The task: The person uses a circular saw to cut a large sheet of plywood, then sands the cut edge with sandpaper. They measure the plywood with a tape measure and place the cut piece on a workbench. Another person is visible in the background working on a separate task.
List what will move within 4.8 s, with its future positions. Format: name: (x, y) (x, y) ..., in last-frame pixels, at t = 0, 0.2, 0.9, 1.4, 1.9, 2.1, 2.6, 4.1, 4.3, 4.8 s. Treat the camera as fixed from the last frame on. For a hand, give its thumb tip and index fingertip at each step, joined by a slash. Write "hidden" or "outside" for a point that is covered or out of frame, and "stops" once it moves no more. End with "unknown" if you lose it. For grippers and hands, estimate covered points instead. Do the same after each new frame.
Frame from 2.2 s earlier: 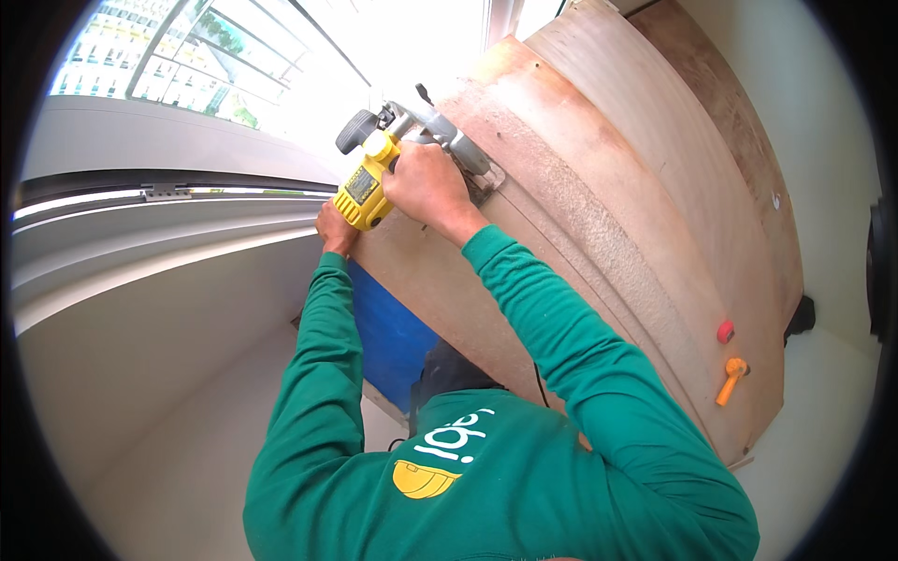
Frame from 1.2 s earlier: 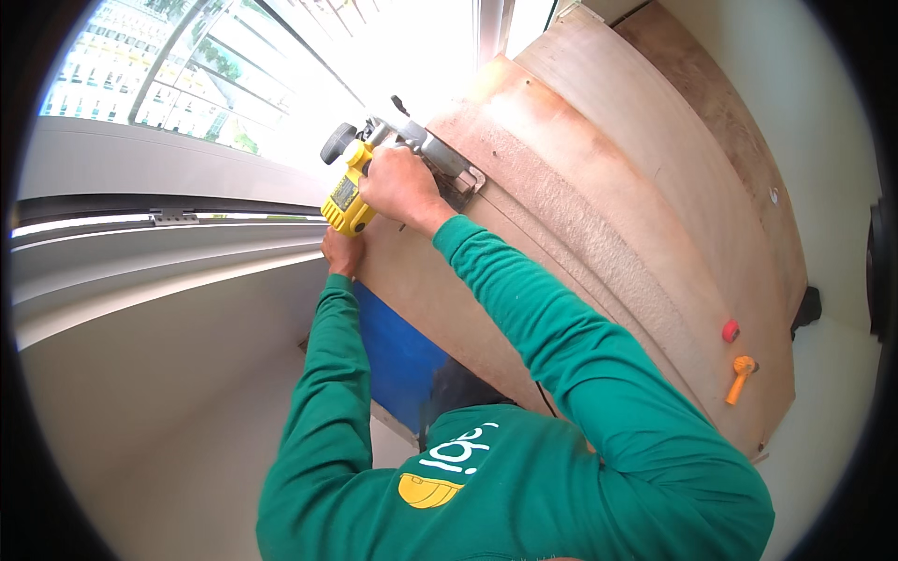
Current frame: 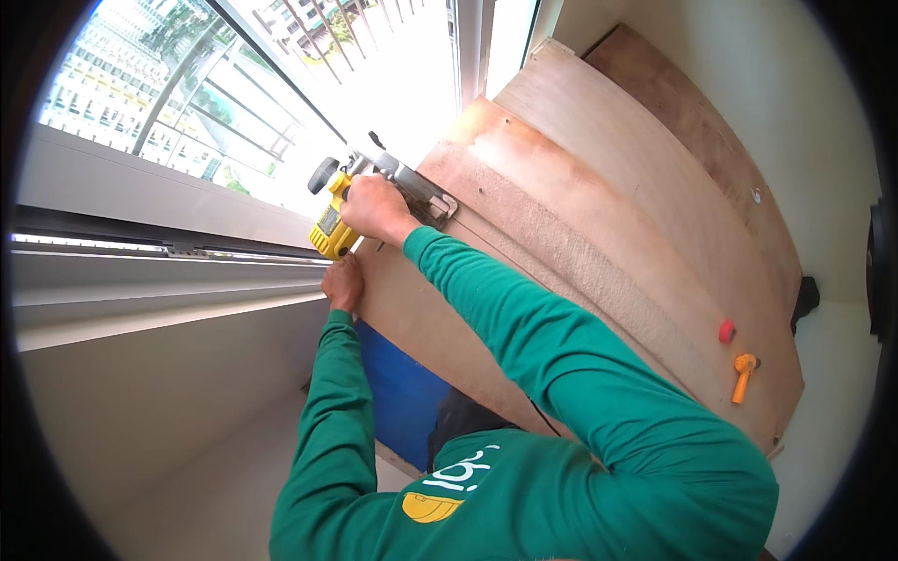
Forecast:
yellow circular saw: (362, 187) (362, 188) (377, 201) (609, 222) (652, 240) (657, 233) (671, 217) (671, 227) (665, 237) (657, 225)
long cut plywood panel: (442, 330) (442, 330) (452, 331) (496, 341) (490, 353) (495, 347) (502, 350) (510, 350) (505, 352) (523, 369)
black power cord: (544, 418) (544, 418) (588, 400) (620, 385) (625, 396) (628, 389) (641, 377) (613, 354) (607, 355) (578, 375)
left hand: (349, 251)/(349, 264) (349, 249)/(350, 262) (346, 265)/(334, 266) (330, 262)/(332, 276) (314, 272)/(314, 287) (314, 269)/(313, 282) (316, 268)/(314, 281) (317, 265)/(313, 280) (313, 269)/(306, 280) (308, 267)/(301, 275)
right hand: (349, 205)/(359, 201) (347, 202)/(358, 198) (380, 208)/(394, 199) (626, 224)/(629, 212) (669, 239)/(672, 247) (676, 235)/(679, 241) (693, 206)/(700, 220) (696, 223)/(698, 235) (694, 230)/(693, 243) (662, 244)/(668, 236)

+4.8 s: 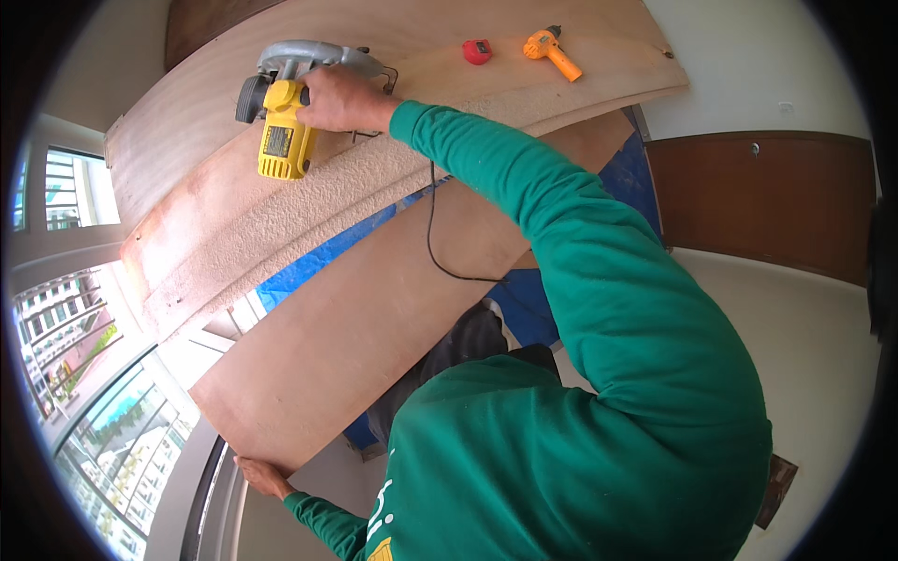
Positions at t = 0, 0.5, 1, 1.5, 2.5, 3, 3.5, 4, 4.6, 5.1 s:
yellow circular saw: (297, 98) (295, 93) (317, 85) stops
long cut plywood panel: (393, 302) (390, 291) (408, 307) (440, 322) (441, 393) (454, 407) (506, 451) (507, 483) (517, 474) (517, 441)
black power cord: (431, 245) (480, 229) (530, 214) stops
left hand: (234, 455)/(245, 457) (234, 454)/(246, 449) (262, 482)/(266, 471) (301, 504)/(306, 493) (353, 554)/(356, 538) outside outside outside outside/(438, 547) (437, 504)/(437, 494)
right hand: (304, 111)/(309, 93) (300, 114)/(306, 100) (393, 260)/(401, 216) (516, 300)/(501, 305) (575, 310)/(562, 305) (578, 339)/(562, 331) (608, 429)/(574, 405) outside/(548, 557) outside outside/(475, 541)

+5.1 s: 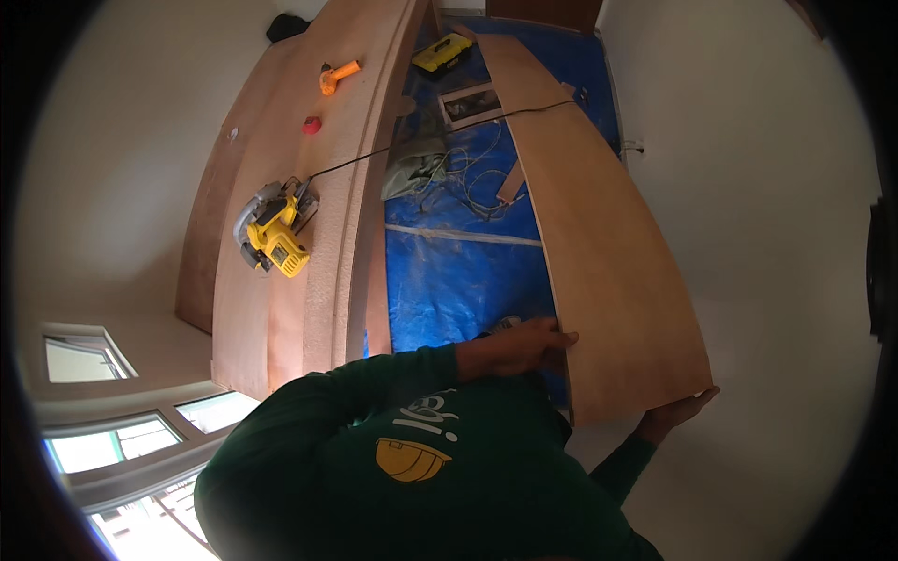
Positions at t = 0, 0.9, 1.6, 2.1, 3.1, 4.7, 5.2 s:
long cut plywood panel: (589, 224) (541, 203) (505, 203) (444, 218) (337, 225) outside outside
black power cord: (456, 128) (518, 138) (463, 281) (375, 362) (364, 322) hidden (362, 191)
left hand: (579, 330)/(588, 331) (480, 165)/(478, 176) (474, 289)/(475, 289) (376, 378)/(363, 372) (284, 327)/(306, 318) (198, 140)/(210, 46) unknown
right hand: (714, 387)/(700, 354) (621, 411)/(612, 404) (563, 403)/(553, 378) (486, 391)/(452, 381) (358, 367)/(346, 352) outside/(361, 9) (541, 0)/(521, 13)

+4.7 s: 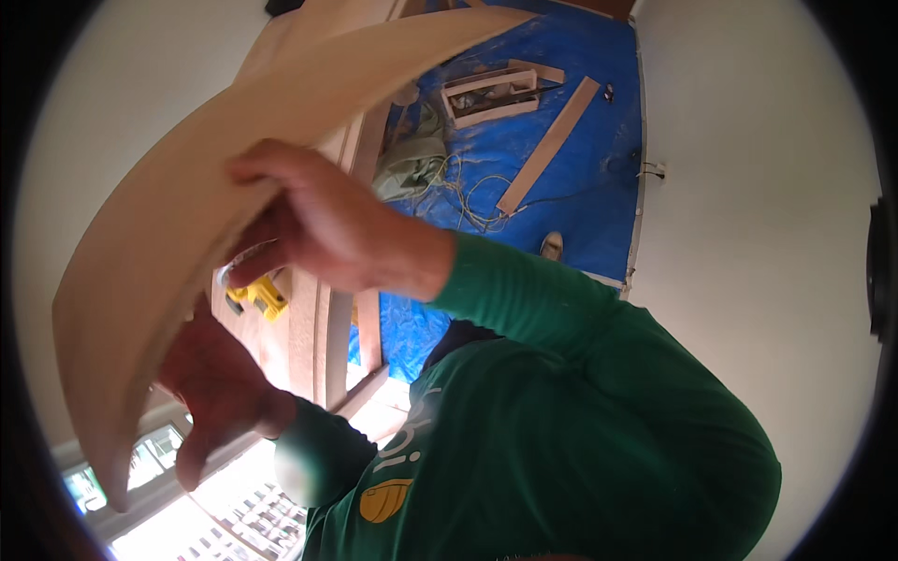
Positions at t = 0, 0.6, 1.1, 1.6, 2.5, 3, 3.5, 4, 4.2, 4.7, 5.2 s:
long cut plywood panel: (239, 133) (285, 18) (301, 18) (359, 18) outside outside outside outside outside outside outside
right hand: (257, 168)/(228, 193) (545, 36)/(518, 44) (577, 18)/(565, 35) outside/(481, 2) outside outside outside (486, 14)/(486, 27) (555, 7)/(553, 21) (700, 12)/(699, 19) (703, 36)/(704, 41)

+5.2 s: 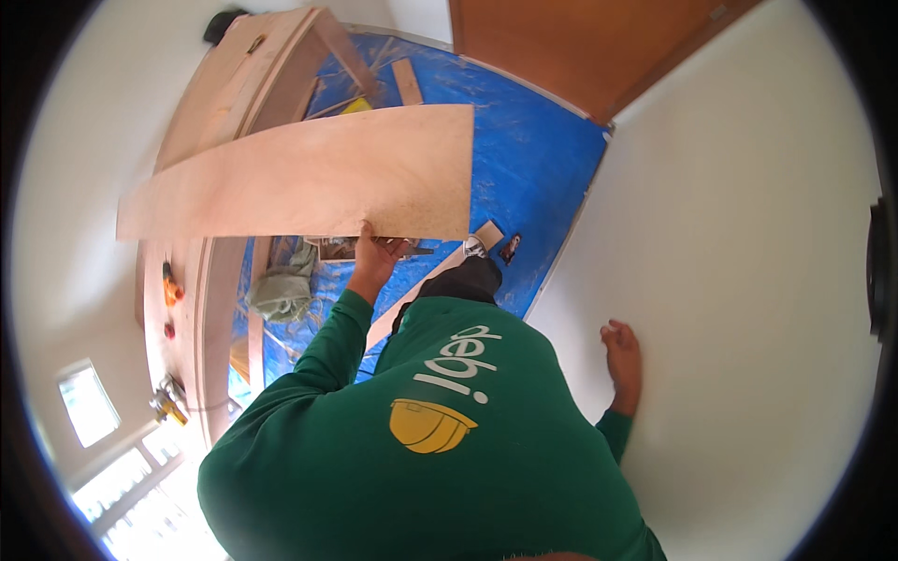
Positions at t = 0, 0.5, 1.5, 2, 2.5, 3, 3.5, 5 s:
left hand: (363, 220)/(385, 219) (367, 228)/(387, 220) (504, 272)/(505, 276) (519, 256)/(505, 255) (515, 251)/(502, 246) (504, 252)/(506, 255) (528, 249)/(531, 255) outside
right hand: (603, 330)/(610, 323) (600, 265)/(600, 267) (568, 113)/(569, 118) (596, 134)/(599, 138) (584, 121)/(582, 129) (590, 137)/(592, 141) (566, 106)/(569, 109) (455, 41)/(461, 43)

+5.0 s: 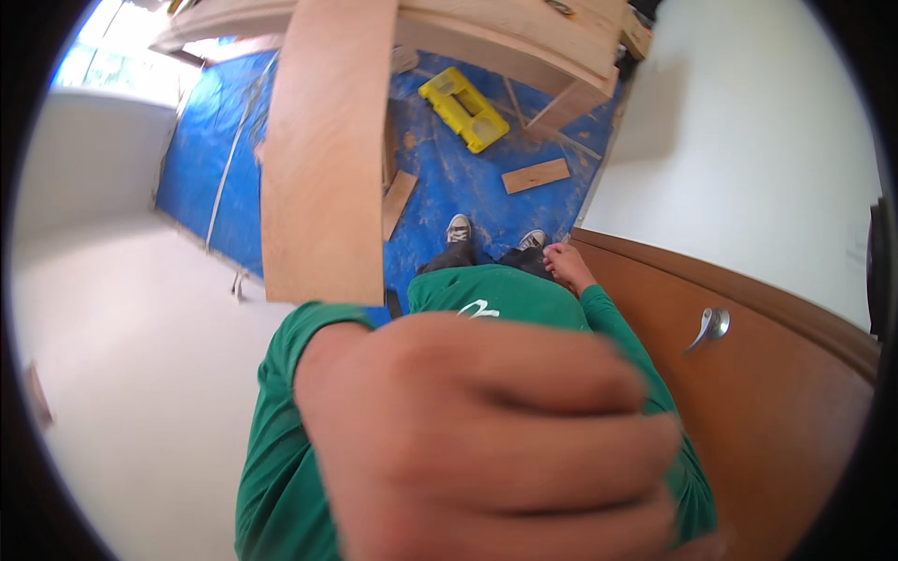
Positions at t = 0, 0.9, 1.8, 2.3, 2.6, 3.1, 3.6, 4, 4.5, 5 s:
left hand: (588, 524)/(579, 515) (532, 69)/(509, 49) (509, 69)/(489, 68) (465, 41)/(462, 35) (505, 57)/(496, 42) (577, 96)/(573, 82) (551, 98)/(540, 70) (548, 101)/(541, 68) (550, 103)/(541, 67) (553, 109)/(539, 71)
right hand: (545, 254)/(543, 259) (607, 117)/(608, 116) (568, 38)/(580, 28) (566, 39)/(576, 26) (566, 39)/(575, 27) (584, 54)/(583, 40) (590, 63)/(587, 47) (595, 71)/(591, 54) stops

